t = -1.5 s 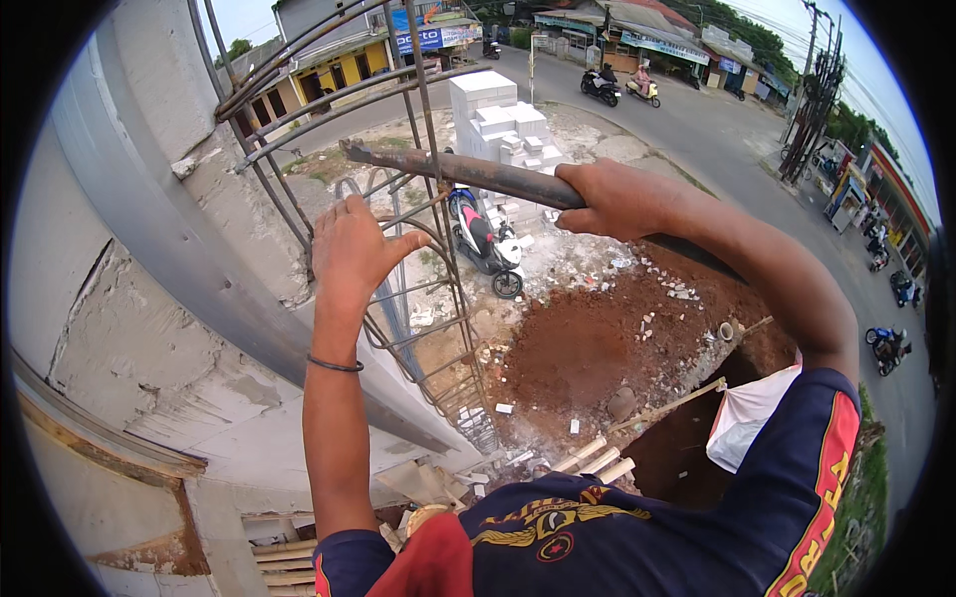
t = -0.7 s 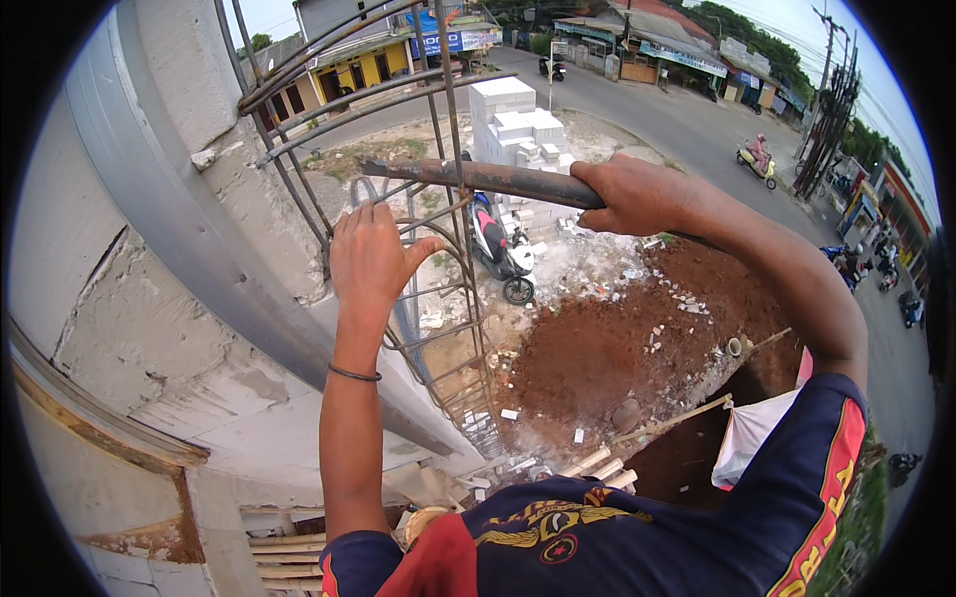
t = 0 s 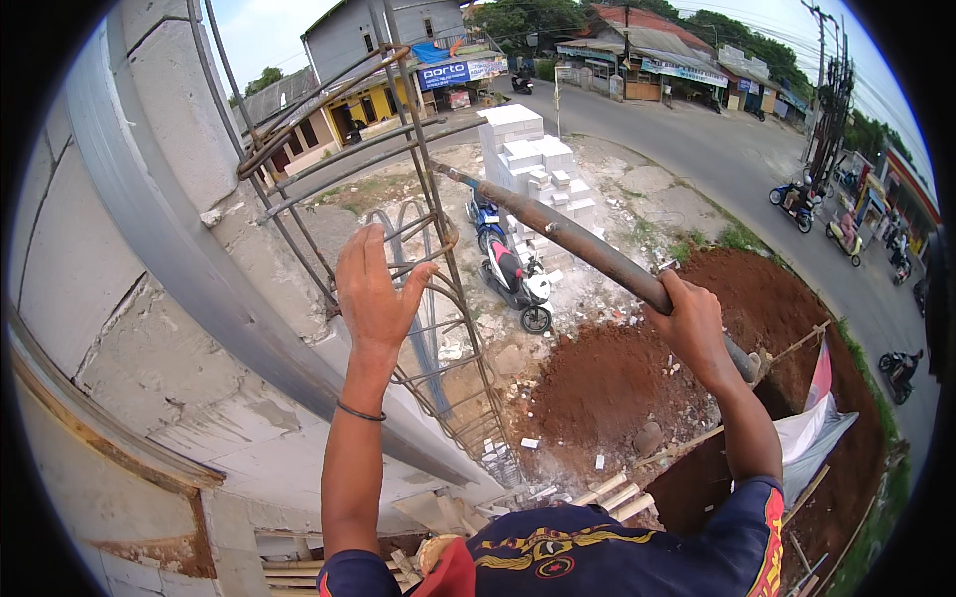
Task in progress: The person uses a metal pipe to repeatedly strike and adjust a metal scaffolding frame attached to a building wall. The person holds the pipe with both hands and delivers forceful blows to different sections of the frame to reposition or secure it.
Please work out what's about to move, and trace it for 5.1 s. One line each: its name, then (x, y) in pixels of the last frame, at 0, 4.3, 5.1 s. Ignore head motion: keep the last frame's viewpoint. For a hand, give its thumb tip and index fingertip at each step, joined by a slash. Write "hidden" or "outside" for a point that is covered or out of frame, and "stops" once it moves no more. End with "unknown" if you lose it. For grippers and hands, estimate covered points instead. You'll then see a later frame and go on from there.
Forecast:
long metal pipe with hooked rebar-bending tip: (600, 255) (515, 47) (525, 71)
left hand: (436, 262)/(386, 228) (373, 210)/(347, 208) (358, 199)/(359, 194)
right hand: (653, 306)/(665, 290) outside outside

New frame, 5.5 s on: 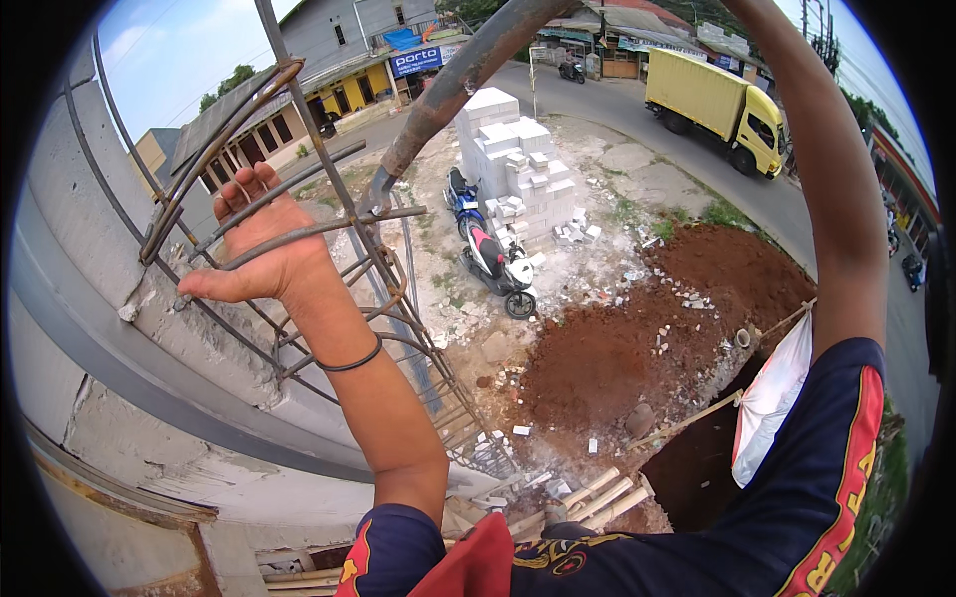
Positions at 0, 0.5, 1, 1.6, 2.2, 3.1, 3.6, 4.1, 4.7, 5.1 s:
long metal pipe with hooked rebar-bending tip: (485, 54) (519, 49) (532, 122) (523, 224) (558, 148) (479, 140) (474, 185) (479, 214) (497, 203) (531, 162)
left hand: (182, 308)/(223, 200) (183, 271)/(222, 219) (184, 270)/(222, 223) (183, 269)/(223, 222) (187, 262)/(239, 209) (182, 270)/(224, 218) (179, 270)/(221, 223) (179, 272)/(222, 224) (183, 269)/(227, 220) (205, 239)/(270, 212)
right hand: outside outside (639, 64)/(644, 53) (628, 210)/(631, 205) (680, 118)/(684, 111) (561, 76)/(563, 64) (551, 131)/(554, 120) (552, 180)/(556, 170) (577, 176)/(583, 168) (625, 132)/(630, 128)

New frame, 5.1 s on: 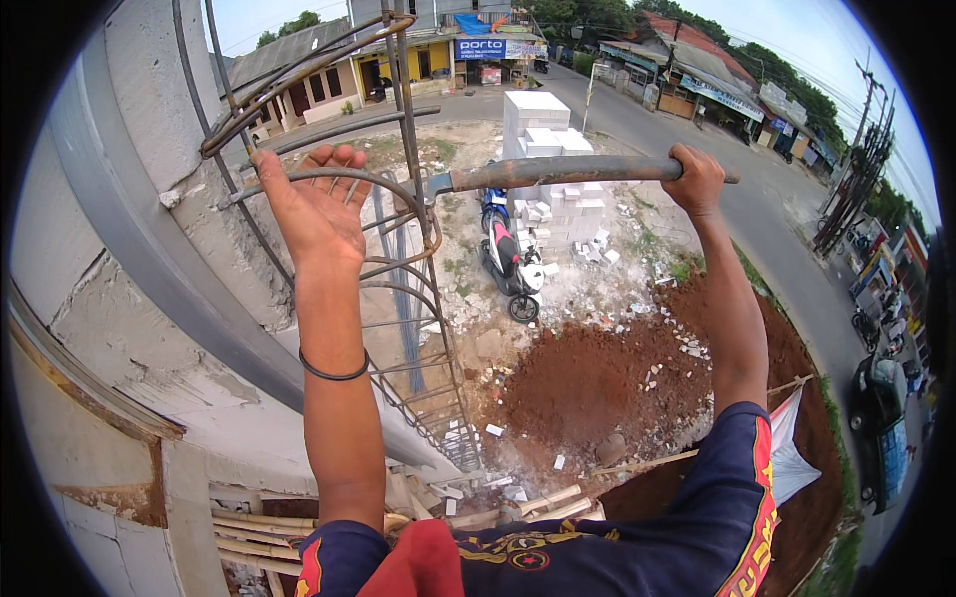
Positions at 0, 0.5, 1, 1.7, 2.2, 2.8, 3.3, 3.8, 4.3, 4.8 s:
long metal pipe with hooked rebar-bending tip: (575, 169) (593, 204) (622, 138) (647, 39) (440, 77) (460, 25) (478, 6) (500, 4) outside outside
left hand: (262, 154)/(328, 148) (436, 209)/(424, 211) (397, 208)/(383, 211) (596, 84)/(568, 43) outside outside outside outside outside (403, 149)/(408, 162)
right hand: (668, 163)/(674, 160) (667, 266)/(675, 265) (734, 207)/(743, 192) (810, 37)/(827, 43) unknown

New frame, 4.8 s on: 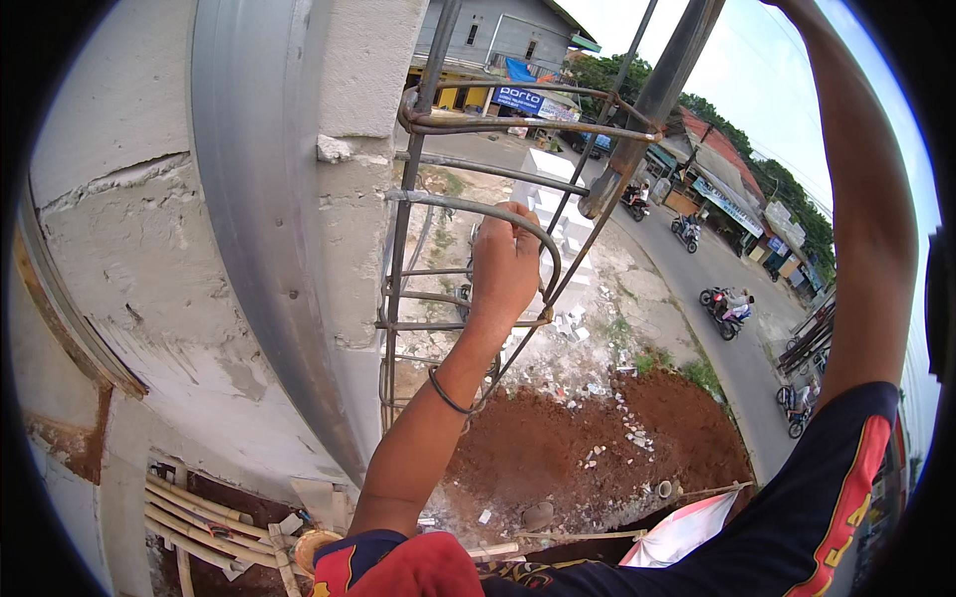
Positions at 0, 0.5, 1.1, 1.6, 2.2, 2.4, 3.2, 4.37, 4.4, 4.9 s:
long metal pipe with hooked rebar-bending tip: (675, 67) (680, 82) (686, 98) (694, 108) (697, 97) (700, 90) (698, 79) (695, 177) (694, 170) (679, 123)
left hand: (537, 211)/(527, 221) (602, 216)/(566, 232) (443, 143)/(487, 152) (427, 138)/(476, 164) (433, 136)/(479, 160) (434, 137)/(484, 161) (442, 153)/(493, 176) (442, 152)/(475, 185) (443, 152)/(476, 185) (445, 131)/(481, 150)
right hand: outside outside (757, 10)/(756, 8) (770, 33)/(768, 32) (778, 21)/(780, 24) outside outside (775, 113)/(783, 118) (774, 109)/(783, 114) (755, 68)/(758, 66)

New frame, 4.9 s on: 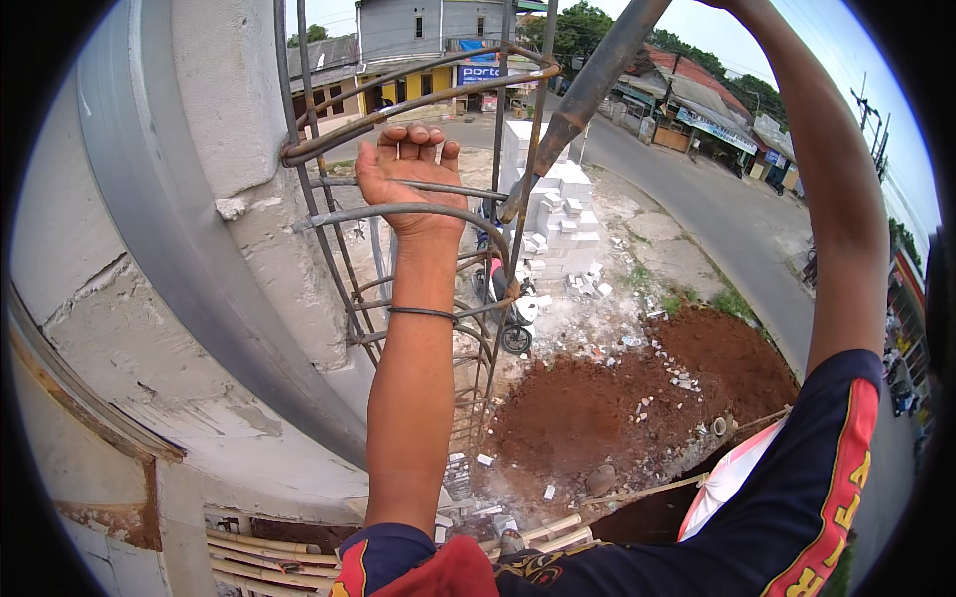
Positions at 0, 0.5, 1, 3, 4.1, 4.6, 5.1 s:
long metal pipe with hooked rebar-bending tip: (615, 52) (622, 87) (632, 142) (646, 144) hidden hidden hidden
left hand: (360, 140)/(399, 146) (368, 135)/(389, 175) (365, 142)/(382, 185) (463, 285)/(444, 300) (339, 373)/(297, 377) (309, 402)/(261, 394) (330, 410)/(267, 385)
right hand: outside (696, 18)/(702, 12) (709, 85)/(710, 73) (703, 17)/(715, 20) (545, 512)/(545, 505) (509, 492)/(509, 484) (497, 486)/(495, 475)

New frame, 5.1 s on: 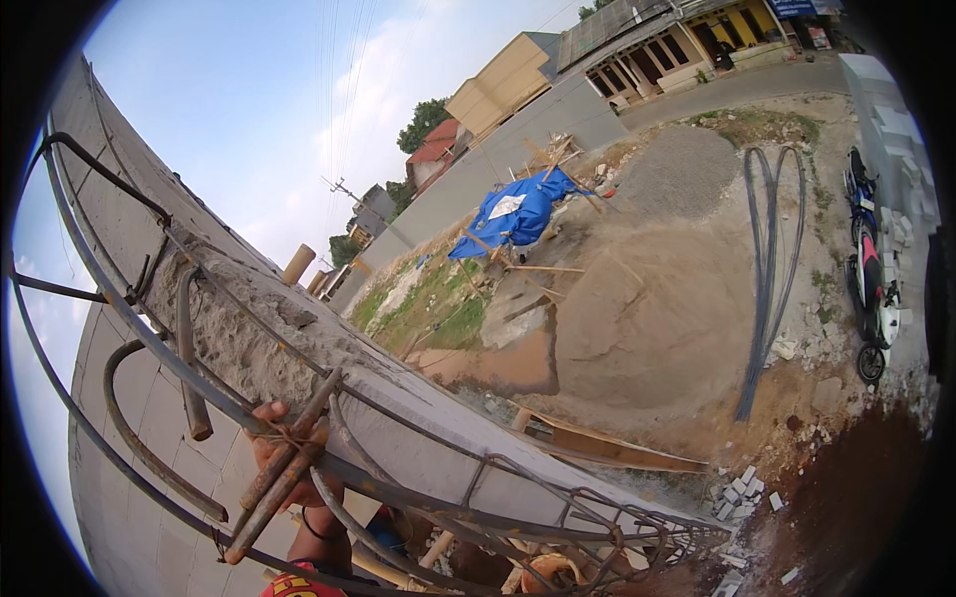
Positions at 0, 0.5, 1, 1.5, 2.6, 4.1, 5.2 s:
long metal pipe with hooked rebar-bending tip: hidden outside outside outside outside (510, 576) (510, 576)
left hand: (284, 476)/(275, 425) (452, 581)/(412, 497) outside outside/(479, 585) (336, 409)/(315, 358) outside (223, 587)/(228, 579)
right hand: (694, 588)/(707, 575) outside outside outside outside outside outside

